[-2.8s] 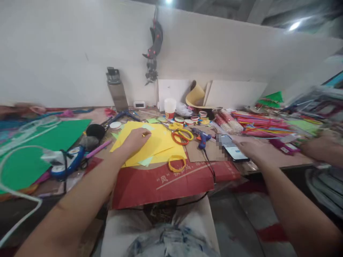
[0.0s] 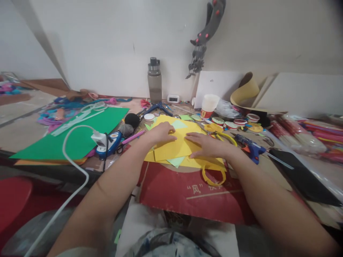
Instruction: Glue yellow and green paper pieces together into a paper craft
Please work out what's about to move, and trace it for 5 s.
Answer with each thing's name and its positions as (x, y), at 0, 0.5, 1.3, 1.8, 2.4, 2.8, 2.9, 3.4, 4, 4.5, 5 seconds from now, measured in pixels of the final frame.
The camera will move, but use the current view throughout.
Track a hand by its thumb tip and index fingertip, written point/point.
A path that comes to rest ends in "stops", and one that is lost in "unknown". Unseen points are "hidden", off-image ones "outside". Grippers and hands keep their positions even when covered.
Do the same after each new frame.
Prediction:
yellow paper piece: (178, 143) (180, 131) (184, 135) (185, 131) (185, 130) (185, 130) (184, 128) stops
blue hot glue gun: (252, 148) (252, 148) (252, 148) (252, 148) (252, 148) (252, 148) (252, 148) (252, 148) (249, 146) (273, 134) (233, 122)
left hand: (175, 138)/(175, 133) (176, 123)/(175, 128) (177, 139)/(178, 141) (173, 135)/(175, 135) (172, 136)/(171, 137) (175, 135)/(172, 137) (172, 133)/(169, 134) (170, 131)/(166, 133) (172, 133)/(168, 135) (173, 131)/(170, 134) (171, 130)/(169, 131)
right hand: (190, 156)/(184, 139) (193, 134)/(192, 138) (198, 139)/(195, 139) (198, 135)/(197, 136) (197, 134)/(196, 133) (199, 134)/(206, 117) (202, 130)/(210, 116) (220, 127)/(219, 129) (248, 142)/(257, 146) (263, 145)/(273, 140) (220, 134)/(221, 126)

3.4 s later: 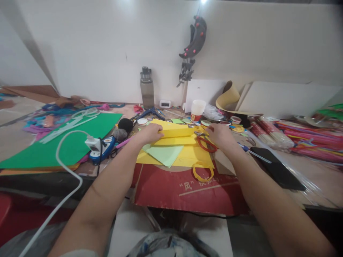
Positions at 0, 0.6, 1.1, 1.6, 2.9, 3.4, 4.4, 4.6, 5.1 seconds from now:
blue hot glue gun: (242, 148) (233, 145) (250, 134) (214, 124) (205, 133) (202, 133) (201, 137) (203, 136) (202, 135)
left hand: (163, 134)/(159, 137) (164, 136)/(161, 139) (166, 135)/(163, 137) (164, 134)/(162, 135) (172, 133)/(168, 137) stops
right hand: (207, 129)/(207, 132) (232, 142)/(240, 145) (244, 144)/(252, 139) (207, 136)/(208, 128) (203, 141)/(203, 139) (202, 141)/(203, 138) (203, 144)/(203, 142) (204, 144)/(204, 143) (202, 142)/(201, 138)

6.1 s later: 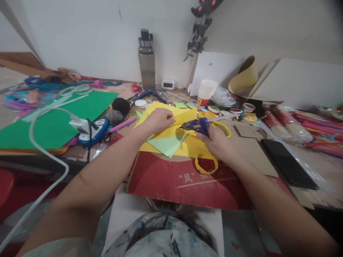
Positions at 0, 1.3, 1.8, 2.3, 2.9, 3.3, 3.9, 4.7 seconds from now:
blue hot glue gun: (198, 126) (214, 123) (213, 121) (218, 123) (211, 119) (218, 124) (219, 124) (206, 126)
right hand: (198, 133)/(199, 128) (214, 130)/(214, 131) (212, 128)/(212, 128) (216, 129)/(219, 132) (210, 125)/(211, 124) (217, 130)/(218, 133) (216, 132)/(218, 134) (204, 133)/(205, 134)

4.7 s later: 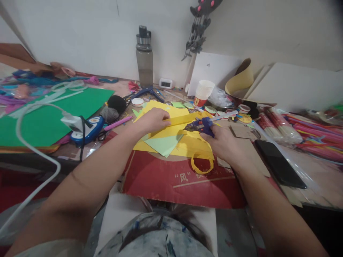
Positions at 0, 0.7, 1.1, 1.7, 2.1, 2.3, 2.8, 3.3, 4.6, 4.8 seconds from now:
blue hot glue gun: (203, 126) (201, 128) (214, 127) (214, 127) (214, 126) (213, 125) (202, 126) (192, 126) (194, 128) (202, 127)
right hand: (200, 133)/(201, 134) (201, 136)/(202, 138) (212, 134)/(216, 137) (213, 133)/(216, 137) (214, 132)/(217, 136) (213, 131)/(216, 134) (202, 133)/(204, 134) (194, 133)/(195, 133) (195, 134)/(195, 134) (201, 135)/(202, 134)

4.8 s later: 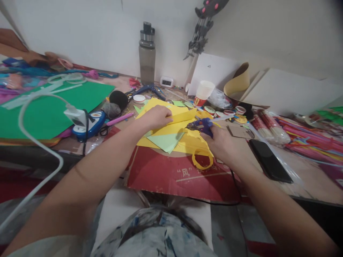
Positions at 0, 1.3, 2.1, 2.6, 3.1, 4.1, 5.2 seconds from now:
blue hot glue gun: (203, 126) (200, 119) (191, 121) (195, 130) (195, 122) (213, 128) (234, 131)
right hand: (202, 132)/(203, 132) (200, 125)/(202, 125) (192, 129)/(193, 128) (196, 136)/(196, 134) (196, 129)/(197, 126) (211, 134)/(214, 134) (227, 127)/(229, 131)

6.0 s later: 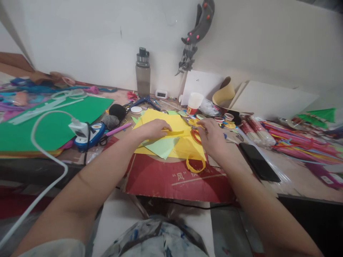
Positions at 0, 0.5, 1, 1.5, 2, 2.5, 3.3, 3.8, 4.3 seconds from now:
yellow paper piece: (174, 128) (174, 131) (172, 131) (165, 129) (165, 127) (164, 128) (168, 129) (165, 130) (164, 129)
left hand: (166, 133)/(171, 131) (169, 139)/(170, 137) (168, 138)/(170, 134) (167, 137)/(163, 122) (168, 137)/(163, 123) (170, 139)/(163, 124) (171, 141)/(163, 125) (170, 141)/(162, 125) (166, 129)/(163, 127)
right hand: (200, 127)/(196, 125) (178, 142)/(177, 134) (181, 144)/(182, 135) (162, 132)/(165, 122) (163, 131)/(165, 123) (162, 126)/(167, 118) (169, 119)/(171, 110) (166, 127)/(167, 118) (164, 134)/(163, 123)

